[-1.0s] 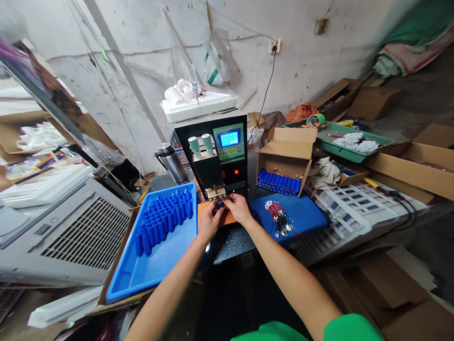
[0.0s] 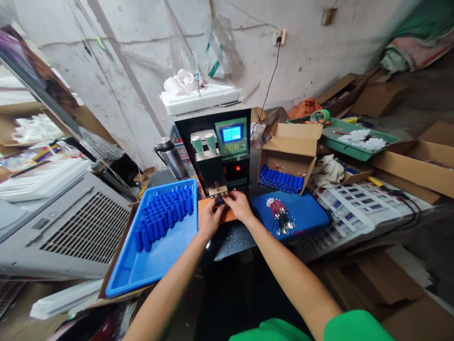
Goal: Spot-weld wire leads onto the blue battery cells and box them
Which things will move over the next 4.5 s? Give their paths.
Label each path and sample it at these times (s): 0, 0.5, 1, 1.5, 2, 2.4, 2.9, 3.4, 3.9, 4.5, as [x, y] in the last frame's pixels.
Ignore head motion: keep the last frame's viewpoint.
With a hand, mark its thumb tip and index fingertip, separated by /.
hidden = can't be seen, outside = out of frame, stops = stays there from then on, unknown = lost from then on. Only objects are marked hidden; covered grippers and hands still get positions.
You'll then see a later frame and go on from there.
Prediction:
left hand: [225, 204]/[226, 198] [223, 205]/[222, 199] [220, 215]/[222, 217] [225, 215]/[226, 209] [225, 208]/[225, 203] [228, 205]/[227, 205] [226, 206]/[227, 203] stops
right hand: [224, 196]/[224, 199] [228, 201]/[230, 207] [228, 201]/[232, 207] [230, 204]/[231, 207] [234, 197]/[236, 201] [232, 198]/[235, 202] [224, 196]/[226, 200] [223, 196]/[224, 200] [222, 196]/[225, 200] [226, 201]/[226, 204]

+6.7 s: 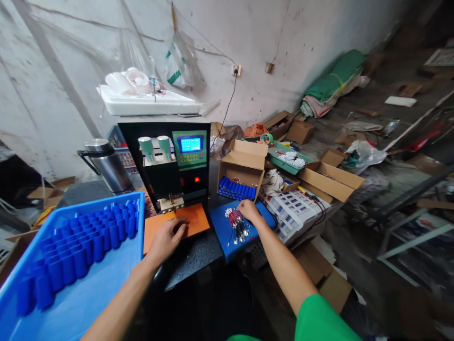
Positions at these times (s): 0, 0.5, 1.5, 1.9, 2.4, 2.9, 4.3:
blue battery cell: [25, 296] [25, 296] [25, 296] [25, 296] [25, 296] hidden [183, 221]
red and black wire lead: hidden [237, 204] [191, 220] [185, 220] [185, 233] [189, 232] [187, 217]
left hand: [185, 224]/[187, 221] [185, 225]/[187, 222] [190, 227]/[190, 230] [185, 222]/[185, 224] [182, 241]/[182, 242] [56, 308]/[29, 322] [186, 226]/[183, 223]
right hand: [239, 207]/[237, 210] [238, 202]/[238, 205] [192, 208]/[193, 212] [186, 219]/[188, 221] [186, 230]/[190, 232] [186, 231]/[190, 233] [189, 213]/[189, 216]

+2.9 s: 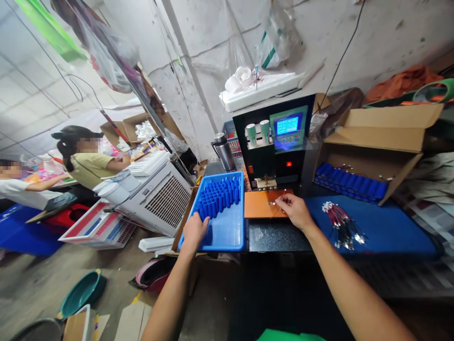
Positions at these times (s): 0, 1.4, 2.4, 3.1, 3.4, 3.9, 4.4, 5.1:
red and black wire lead: [277, 202] [276, 188] [270, 187] [272, 190] [273, 191] [275, 193] stops
left hand: [207, 217]/[199, 218] [274, 195]/[271, 193] [273, 194]/[271, 189] [272, 195]/[271, 191] [273, 195]/[271, 190] [274, 197]/[272, 192] [268, 205]/[267, 206] [270, 206]/[273, 196]
right hand: [275, 199]/[278, 203] [278, 185]/[278, 187] [271, 184]/[270, 188] [270, 185]/[269, 188] [272, 187]/[272, 189] [275, 189]/[278, 196] [278, 187]/[280, 193] [280, 187]/[280, 192]

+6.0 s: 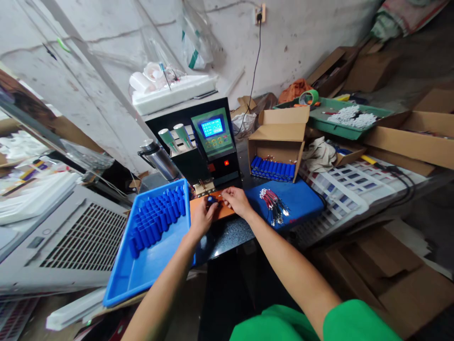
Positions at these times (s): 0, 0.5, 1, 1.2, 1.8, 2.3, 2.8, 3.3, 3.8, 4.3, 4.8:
blue battery cell: [211, 201] [210, 202] [211, 202] [211, 202] [211, 202] [211, 202] [212, 204] [244, 173] hidden hidden hidden
right hand: [220, 193]/[223, 196] [212, 194]/[214, 197] [210, 195]/[212, 197] [210, 195]/[212, 198] [210, 195]/[214, 198] [210, 195]/[214, 199] [216, 202]/[216, 195] [241, 173]/[241, 169] [256, 163]/[255, 161] [269, 182]/[268, 186] [270, 179]/[270, 182]

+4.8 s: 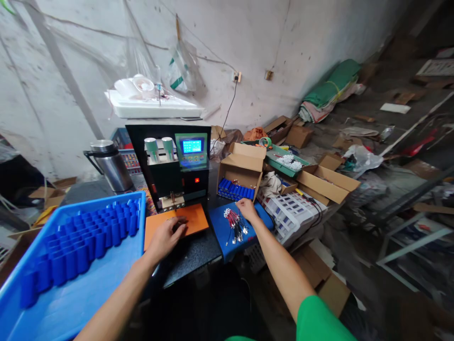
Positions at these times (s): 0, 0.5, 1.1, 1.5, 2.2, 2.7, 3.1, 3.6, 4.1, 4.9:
red and black wire lead: [236, 204] [221, 203] [184, 233] [174, 247] [182, 237] [183, 234] [186, 228] [181, 228] [184, 227] [185, 235]
bunch of blue battery cells: hidden hidden hidden hidden hidden hidden [122, 235] [156, 216] [155, 219] [158, 224]
left hand: [186, 224]/[187, 220] [189, 224]/[190, 222] [180, 241]/[182, 243] [175, 254]/[179, 261] [88, 273]/[50, 286] [82, 280]/[55, 281] [130, 235]/[127, 232] [165, 215]/[158, 214] [167, 218]/[154, 209] [33, 315]/[35, 285]
right hand: [237, 203]/[236, 206] [224, 193]/[224, 197] [186, 221]/[189, 225] [170, 250]/[174, 254] [180, 237]/[181, 241] [183, 237]/[182, 241] [184, 231]/[184, 234] [182, 231]/[181, 235] [183, 230]/[182, 235] [182, 236]/[184, 240]

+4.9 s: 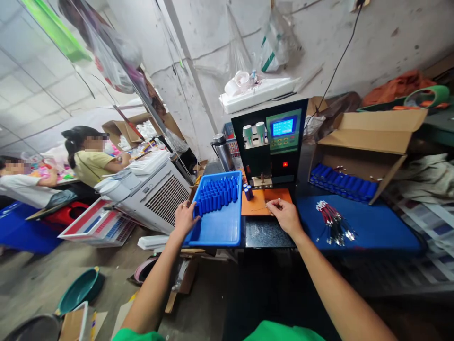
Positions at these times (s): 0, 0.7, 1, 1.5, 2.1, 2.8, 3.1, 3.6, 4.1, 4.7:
red and black wire lead: [269, 203] [270, 202] [270, 202] [270, 202] [272, 197] [272, 186] [267, 185] stops
blue battery cell: hidden hidden hidden hidden [218, 207] [263, 190] stops
left hand: [198, 216]/[198, 203] [196, 226]/[194, 218] [194, 224]/[194, 217] [194, 231]/[195, 226] [224, 211]/[220, 203] [268, 192]/[267, 188] stops
right hand: [267, 203]/[268, 206] [268, 203]/[269, 207] [269, 202]/[269, 206] [270, 203]/[269, 206] [270, 197]/[269, 201] [272, 184]/[272, 187] [268, 183]/[266, 185] stops

